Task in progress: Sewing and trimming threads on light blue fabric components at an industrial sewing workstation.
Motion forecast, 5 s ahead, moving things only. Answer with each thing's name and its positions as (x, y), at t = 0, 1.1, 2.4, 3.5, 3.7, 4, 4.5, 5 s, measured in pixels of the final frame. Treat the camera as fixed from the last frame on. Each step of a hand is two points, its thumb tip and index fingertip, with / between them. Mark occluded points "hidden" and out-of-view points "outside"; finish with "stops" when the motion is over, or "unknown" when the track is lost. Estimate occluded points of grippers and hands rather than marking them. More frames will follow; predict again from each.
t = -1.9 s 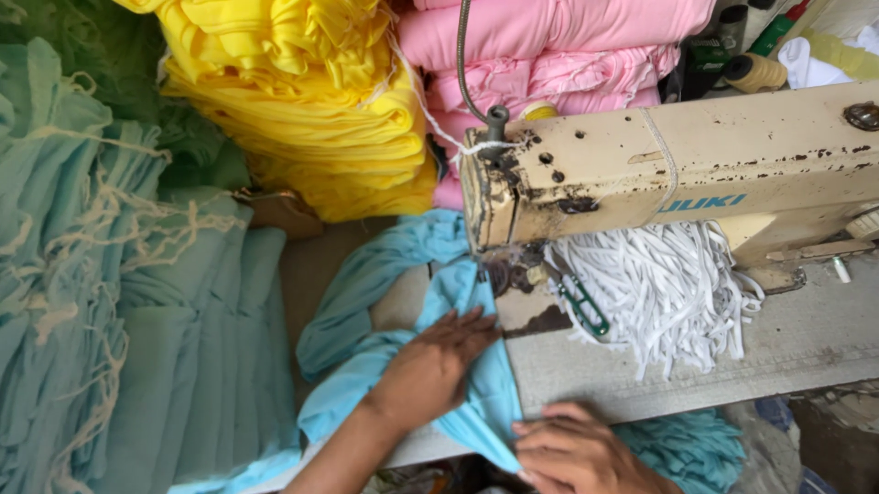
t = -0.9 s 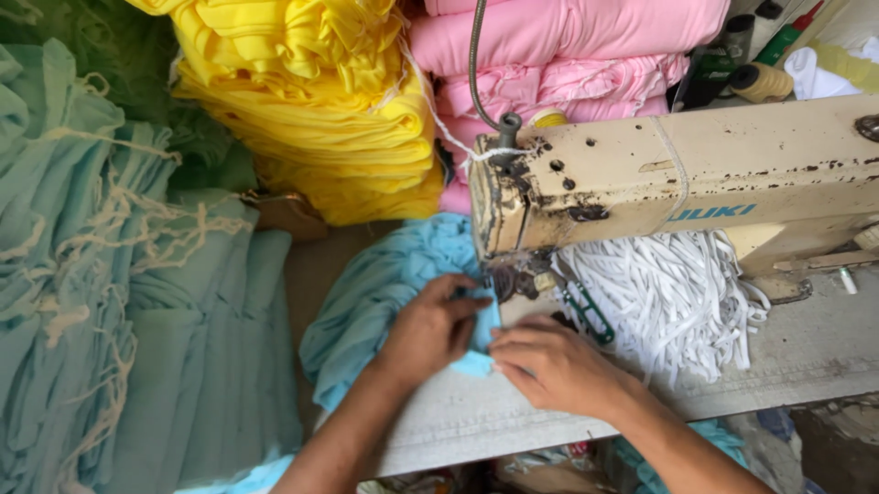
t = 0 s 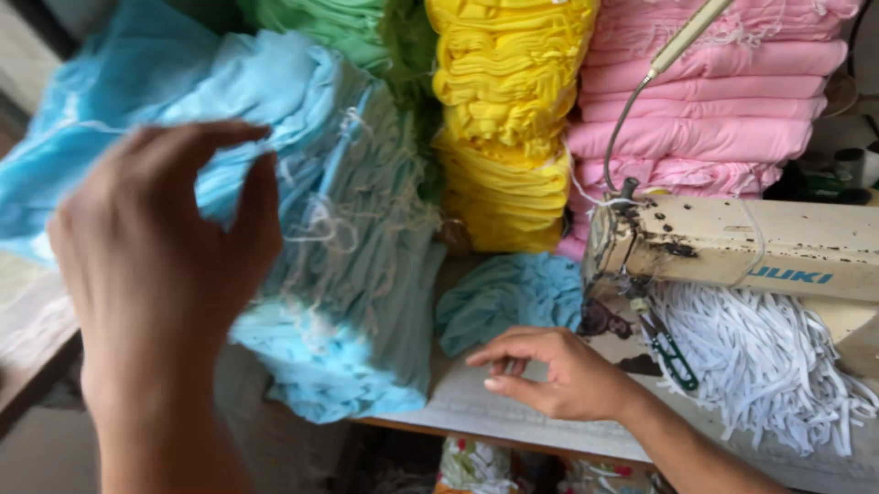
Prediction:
folded bundle of light blue fabric pieces: (179, 117) (179, 117) (179, 143) (161, 92) (166, 95) (146, 61) (143, 214) outside
left hand: (274, 170)/(263, 142) (208, 91)/(179, 69) (175, 121)/(113, 163) (314, 110)/(275, 70) (300, 116)/(251, 58) outside outside (531, 464)/(573, 465)
right hand: (492, 389)/(474, 367) (522, 352)/(501, 338) (310, 157)/(293, 130) (363, 166)/(338, 124) (368, 168)/(340, 128) (356, 175)/(326, 118) (644, 209)/outside (623, 463)/(578, 340)

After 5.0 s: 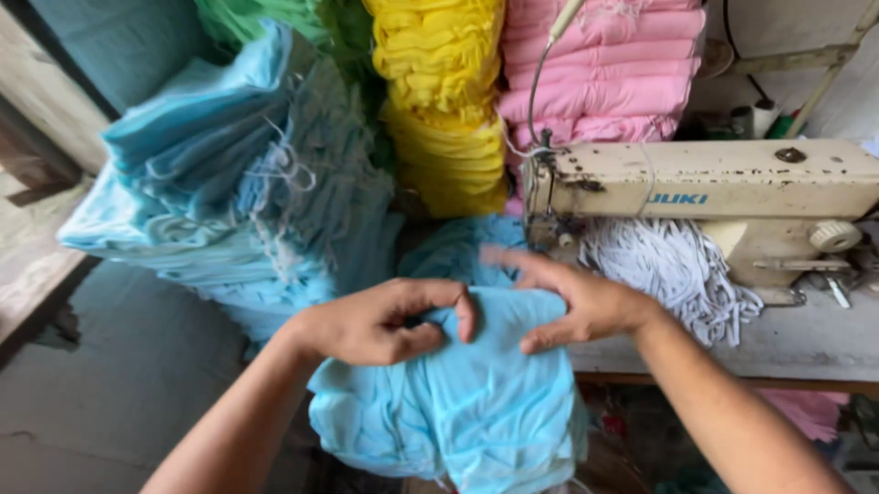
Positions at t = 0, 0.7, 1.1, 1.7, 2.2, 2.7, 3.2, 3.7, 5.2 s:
folded bundle of light blue fabric pieces: (460, 384) (504, 326) (456, 283) stops
green-handled thread snips: hidden (597, 277) (597, 271) (516, 316) (487, 312) (532, 297) (515, 323) (523, 313) (485, 332)
left hand: (434, 342)/(467, 338) (513, 275)/(528, 264) (490, 259)/(489, 251) (449, 311)/(447, 309) (450, 311)/(447, 307) (480, 309)/(475, 309) (465, 330)/(465, 326) (484, 364)/(480, 354) (456, 349)/(443, 324)
right hand: (524, 349)/(488, 260) (584, 273)/(591, 262) (602, 271)/(604, 265) (500, 323)/(507, 297) (481, 316)/(484, 301) (513, 303)/(524, 296) (506, 331)/(511, 308) (498, 323)/(506, 299) (480, 339)/(480, 319)

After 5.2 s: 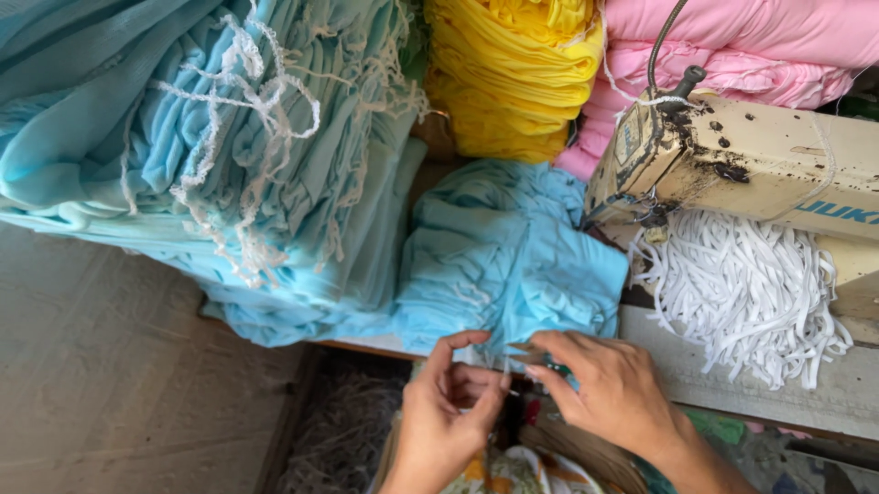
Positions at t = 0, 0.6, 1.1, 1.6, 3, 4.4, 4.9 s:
green-handled thread snips: (543, 361) (566, 323) (513, 322) (537, 306) (526, 325) (510, 347) (499, 343)
left hand: (501, 383)/(484, 338) (472, 335)/(470, 327) (462, 356)/(461, 354) (465, 451)/(456, 438) (464, 342)/(441, 322) (451, 362)/(445, 356) (463, 376)/(457, 369)
right hand: (535, 371)/(538, 342) (547, 332)/(553, 301) (505, 331)/(510, 309) (518, 313)/(526, 292) (513, 332)/(518, 308) (498, 354)/(503, 332) (490, 347)/(495, 331)

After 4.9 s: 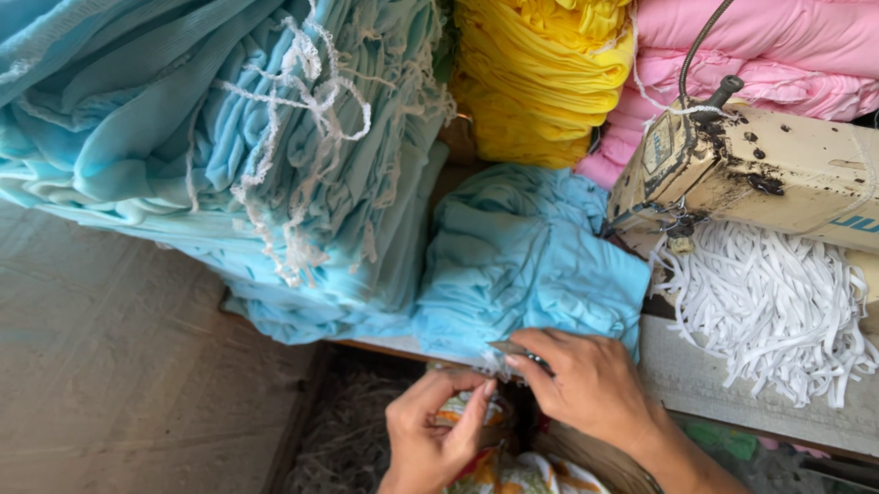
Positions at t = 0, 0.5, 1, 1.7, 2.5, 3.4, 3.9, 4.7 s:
green-handled thread snips: (522, 354) (547, 365) (530, 380) (546, 378) (546, 377) (599, 369) (612, 378) (588, 387)
left hand: (486, 386)/(480, 378) (481, 380)/(477, 370) (488, 405)/(485, 394) (495, 394)/(490, 388) (489, 361)/(479, 362) (543, 401)/(509, 383) (548, 375)/(544, 368) (540, 394)/(538, 388)
right hand: (513, 358)/(518, 342) (537, 375)/(541, 349) (517, 386)/(522, 364) (539, 386)/(544, 360) (538, 380)/(542, 360) (584, 378)/(588, 353) (598, 387)/(609, 359) (573, 396)/(586, 363)

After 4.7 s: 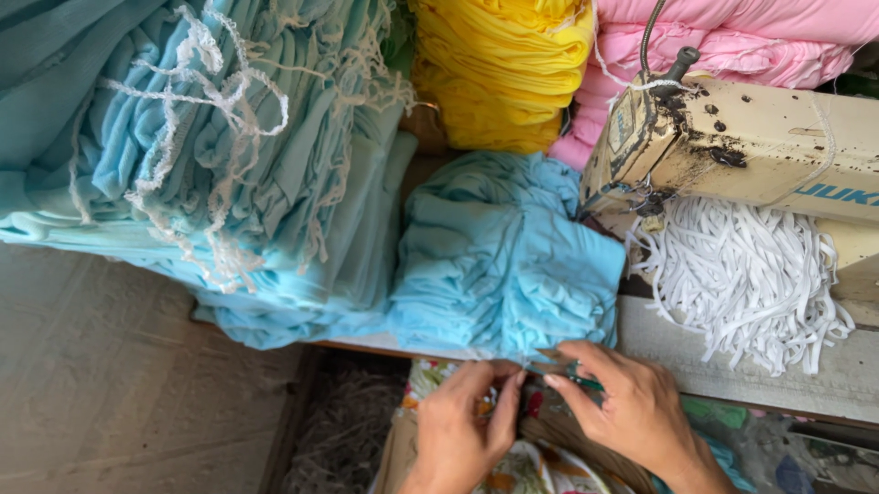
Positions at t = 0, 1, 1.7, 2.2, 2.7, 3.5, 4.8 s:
green-handled thread snips: (566, 368) (553, 371) (556, 380) (587, 366) (557, 382) (542, 359) (541, 363)
left hand: (515, 379)/(513, 373) (498, 388)/(491, 379) (506, 393)/(497, 387) (530, 365)/(505, 353) (501, 392)/(491, 389) (478, 397)/(475, 389) (478, 403)/(473, 395)
right hand: (551, 378)/(563, 344) (543, 379)/(549, 352) (545, 382)/(550, 359) (576, 369)/(581, 348) (547, 385)/(553, 362) (537, 365)/(541, 343) (535, 368)/(536, 350)

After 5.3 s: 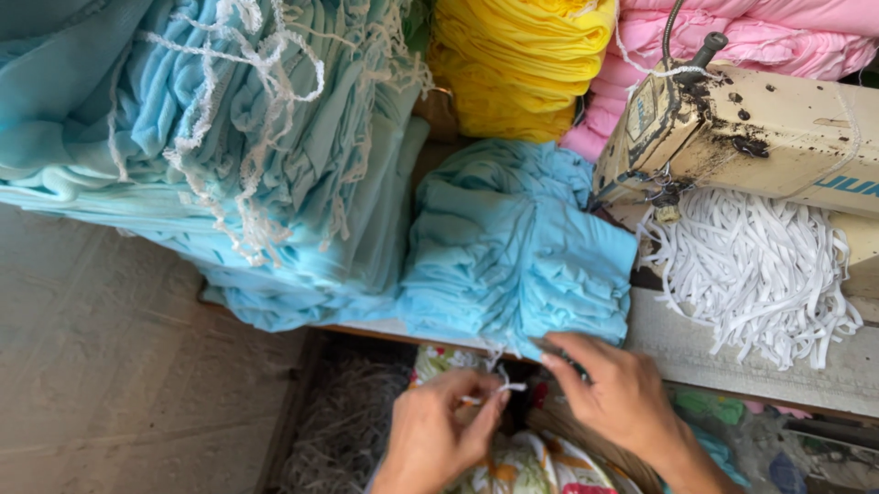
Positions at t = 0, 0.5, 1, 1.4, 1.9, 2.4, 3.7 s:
green-handled thread snips: (560, 355) (566, 371) (560, 368) (604, 357) (500, 370) (555, 432) (572, 378)
left hand: (502, 396)/(492, 386) (493, 359)/(485, 359) (488, 355)/(464, 347) (467, 376)/(464, 368) (466, 386)/(462, 380) (489, 418)/(487, 397) (514, 481)/(517, 472)
right hand: (549, 359)/(551, 340) (553, 380)/(556, 353) (547, 379)/(554, 345) (587, 369)/(584, 337) (499, 380)/(499, 356) (555, 445)/(548, 411) (562, 390)/(563, 358)

